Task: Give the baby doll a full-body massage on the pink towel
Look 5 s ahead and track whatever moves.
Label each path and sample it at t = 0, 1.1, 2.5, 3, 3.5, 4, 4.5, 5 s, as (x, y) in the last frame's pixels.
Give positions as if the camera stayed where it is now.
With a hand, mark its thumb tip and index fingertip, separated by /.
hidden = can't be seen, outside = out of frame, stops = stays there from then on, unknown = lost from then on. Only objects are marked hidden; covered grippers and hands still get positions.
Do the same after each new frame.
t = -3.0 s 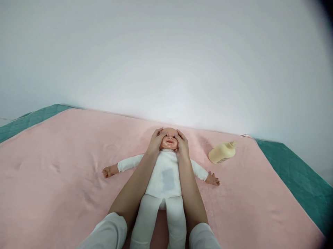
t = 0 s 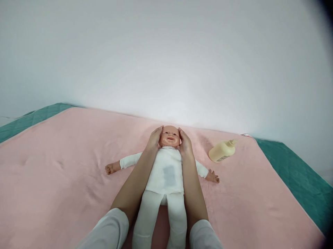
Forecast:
left hand: (164, 127)/(166, 127) (171, 145)/(164, 128) (168, 141)/(165, 128) unknown
right hand: (180, 130)/(178, 128) (171, 144)/(180, 132) (177, 142)/(179, 131) (179, 142)/(180, 132) (177, 142)/(180, 131) (172, 143)/(179, 131) (176, 143)/(180, 131) (179, 143)/(182, 132)

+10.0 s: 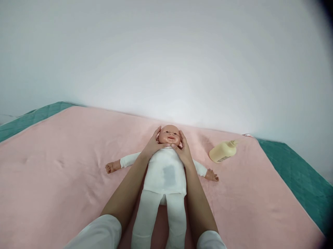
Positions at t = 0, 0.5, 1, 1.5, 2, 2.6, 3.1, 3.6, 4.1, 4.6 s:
left hand: (170, 144)/(160, 127) (170, 141)/(162, 128) (165, 138)/(162, 129) (164, 136)/(162, 128) (170, 144)/(163, 128) (170, 141)/(163, 128) (169, 140)/(163, 128) (166, 140)/(162, 129) (164, 135)/(162, 129) (171, 145)/(162, 128)
right hand: (172, 144)/(180, 131) (175, 142)/(181, 131) (179, 141)/(182, 131) (177, 142)/(181, 131) (172, 144)/(181, 131) (175, 142)/(181, 131) (177, 142)/(181, 131) (179, 141)/(180, 131) (178, 141)/(180, 131) (172, 143)/(180, 131)

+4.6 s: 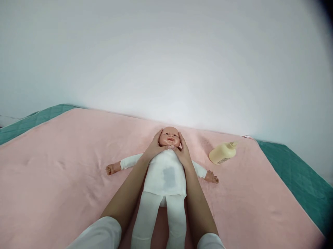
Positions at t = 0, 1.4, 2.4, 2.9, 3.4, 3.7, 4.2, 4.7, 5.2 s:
left hand: (171, 147)/(162, 129) (166, 142)/(162, 131) (162, 135)/(162, 131) (150, 132)/(153, 128) (102, 157)/(107, 154) (114, 169)/(116, 168) (115, 169)/(113, 165) (115, 160)/(115, 157) (117, 147)/(117, 147)
right hand: (172, 145)/(179, 132) (178, 143)/(179, 133) (180, 142)/(179, 133) (186, 143)/(186, 135) unknown

